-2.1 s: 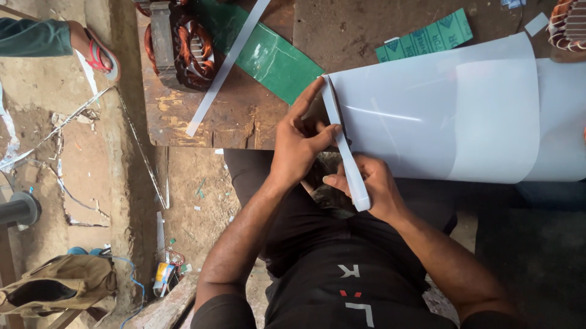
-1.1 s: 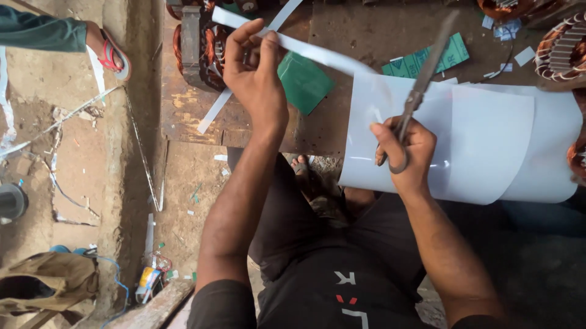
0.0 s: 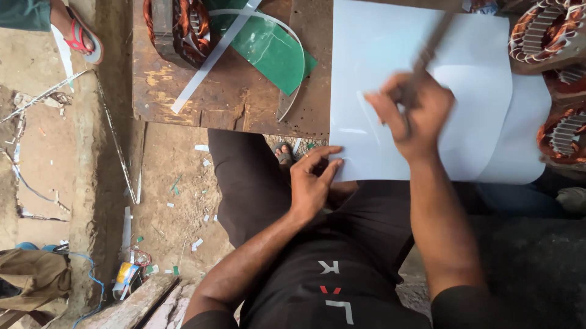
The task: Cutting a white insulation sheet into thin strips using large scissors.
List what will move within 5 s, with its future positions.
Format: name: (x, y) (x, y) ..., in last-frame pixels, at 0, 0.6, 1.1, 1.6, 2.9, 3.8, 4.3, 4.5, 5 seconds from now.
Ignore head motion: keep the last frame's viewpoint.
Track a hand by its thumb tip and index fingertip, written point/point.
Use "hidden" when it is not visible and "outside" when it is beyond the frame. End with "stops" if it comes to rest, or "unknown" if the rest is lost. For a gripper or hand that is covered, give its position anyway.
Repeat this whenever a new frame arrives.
large metal scissors: (421, 66) (385, 198) (451, 181) (471, 142) (370, 227) (353, 209) stops
white insulation sheet: (419, 91) (416, 94) (417, 91) (406, 77) (423, 87) (428, 92) stops
left hand: (340, 162)/(339, 149) (332, 157)/(329, 144) (325, 157)/(324, 143) (334, 156)/(331, 136) (342, 163)/(343, 144) (345, 168)/(347, 141) (346, 168)/(348, 142) (348, 170)/(349, 141) (348, 178)/(349, 141)
right hand: (372, 92)/(380, 92) (359, 227)/(368, 225) (395, 184)/(402, 187) (427, 154)/(437, 163) (360, 263)/(369, 264) (339, 241)/(347, 232) (338, 238)/(349, 237) stops

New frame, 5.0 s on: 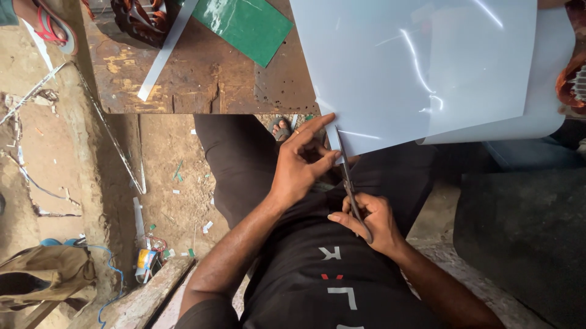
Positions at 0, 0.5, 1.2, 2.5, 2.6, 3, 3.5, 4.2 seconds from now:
large metal scissors: (349, 186) (347, 177) (347, 175) (339, 154) (338, 154) (335, 144) (333, 138) (328, 131)
white insulation sheet: (414, 55) (410, 59) (405, 63) (398, 63) (396, 62) (399, 64) (402, 63) (394, 57)
thin white strip: (335, 144) (336, 155) (334, 148) (330, 144) (329, 144) (329, 148) (325, 136) (321, 135)
left hand: (336, 157)/(333, 117) (332, 142)/(325, 99) (332, 152)/(322, 104) (325, 137)/(308, 86) (322, 134)/(305, 80) (315, 118)/(300, 68) (316, 120)/(297, 65) (303, 92)/(283, 41)
right hand: (334, 217)/(347, 217) (333, 212)/(345, 210) (330, 210)/(343, 209) (322, 194)/(335, 194) (321, 194)/(335, 194) (321, 190)/(333, 187) (320, 185)/(334, 187) (313, 181)/(328, 181)

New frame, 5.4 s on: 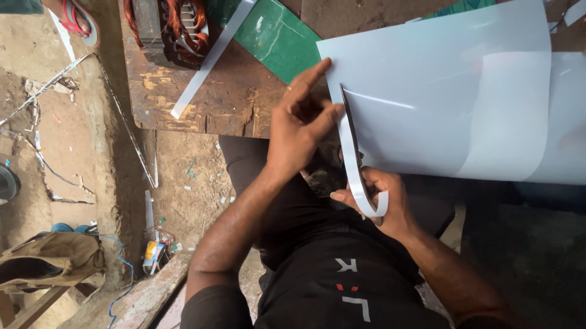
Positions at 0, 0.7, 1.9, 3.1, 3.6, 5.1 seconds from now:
large metal scissors: (356, 146) (350, 126) (348, 80) (361, 57) (396, 193) (531, 44)
white insulation sheet: (444, 99) (437, 92) (441, 84) (435, 73) (438, 83) (399, 96)
thin white strip: (354, 174) (352, 155) (345, 139) (211, 31) stops
left hand: (342, 115)/(328, 64) (338, 109)/(323, 56) (336, 81)/(309, 1) (337, 174)/(338, 159) (354, 174)/(356, 148) (323, 188)/(320, 141)
right hand: (337, 196)/(355, 201) (331, 178)/(346, 180) (328, 140)/(332, 125) (337, 96)/(342, 102) (373, 225)/(378, 225) (478, 59)/(514, 45)

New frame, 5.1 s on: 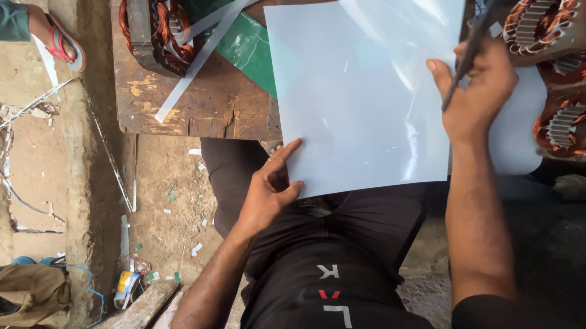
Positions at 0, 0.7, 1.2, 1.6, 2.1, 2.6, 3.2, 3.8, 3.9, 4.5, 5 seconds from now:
large metal scissors: (472, 48) (463, 171) (365, 222) (350, 207) (349, 208) (349, 208) (349, 202) (345, 196) (345, 196) (346, 191) (346, 185)
white insulation sheet: (366, 96) (388, 64) (392, 73) (394, 85) (396, 89) (397, 87) (402, 86) (398, 94) stops
thin white strip: hidden hidden hidden hidden hidden hidden (335, 162) (337, 175) (337, 175) (338, 167) (344, 180)
left hand: (302, 187)/(298, 142) (330, 148)/(325, 119) (333, 156)/(329, 131) (332, 166)/(328, 135) (332, 166)/(327, 134) (333, 167)/(328, 135) (336, 171)/(330, 135) (331, 163)/(322, 124) (331, 163)/(322, 124) (337, 170)/(326, 126) (332, 156)/(323, 113)
right hand: (431, 63)/(459, 49) (405, 193)/(403, 172) (356, 260)/(363, 258) (338, 244)/(347, 235) (336, 243)/(347, 236) (335, 240)/(347, 239) (335, 236)/(348, 235) (334, 231)/(344, 228) (332, 231)/(344, 229) (334, 228)/(346, 227) (334, 227)/(342, 223)

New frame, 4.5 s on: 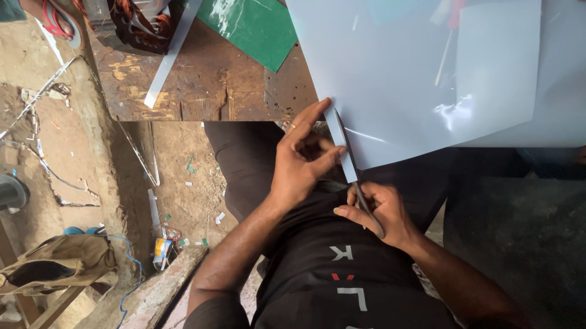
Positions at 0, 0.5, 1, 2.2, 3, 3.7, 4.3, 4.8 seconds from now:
large metal scissors: (354, 172) (354, 165) (352, 166) (346, 149) (338, 138) (338, 129) (334, 125) (332, 118)
white insulation sheet: (417, 59) (414, 64) (413, 63) (410, 61) (403, 62) (411, 58) (406, 58) (405, 59)
thin white strip: (342, 149) (349, 163) (345, 159) (340, 151) (334, 146) (334, 138) (330, 145) (328, 135)
left hand: (341, 152)/(328, 103) (335, 136)/(324, 88) (333, 139)/(320, 86) (326, 122)/(309, 70) (316, 108)/(296, 55) (322, 113)/(303, 58) (305, 94)/(286, 39) (306, 92)/(284, 36)
right hand: (341, 212)/(355, 210) (341, 211)/(350, 205) (338, 210)/(352, 210) (332, 193)/(344, 192) (323, 185)/(335, 184) (324, 179)/(337, 179) (318, 177)/(333, 176) (315, 170)/(330, 173)

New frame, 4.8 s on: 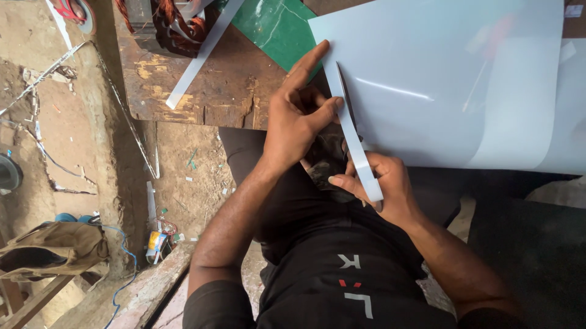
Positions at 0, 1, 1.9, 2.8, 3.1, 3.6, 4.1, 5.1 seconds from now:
large metal scissors: (357, 131) (347, 105) (341, 72) (407, 19) outside outside outside (361, 184)
white insulation sheet: (444, 82) (433, 78) (432, 75) (403, 71) (402, 65) (421, 57) (416, 55) (418, 66)
thin white strip: (355, 148) (349, 139) (347, 113) (379, 63) (379, 50) (377, 50) (381, 57) (318, 71)
left hand: (337, 103)/(323, 46) (335, 111)/(312, 37) (327, 86)/outside (315, 106)/(308, 100) (312, 114)/(309, 108) (345, 143)/(347, 140) (348, 151)/(341, 117) (342, 142)/(338, 107)
right hand: (336, 181)/(350, 184) (327, 160)/(332, 146) (318, 137)/(326, 126) (360, 71)/(365, 51) (357, 64)/(357, 39) (354, 52)/(351, 23) (383, 44)/(400, 0) (347, 232)/(353, 212)

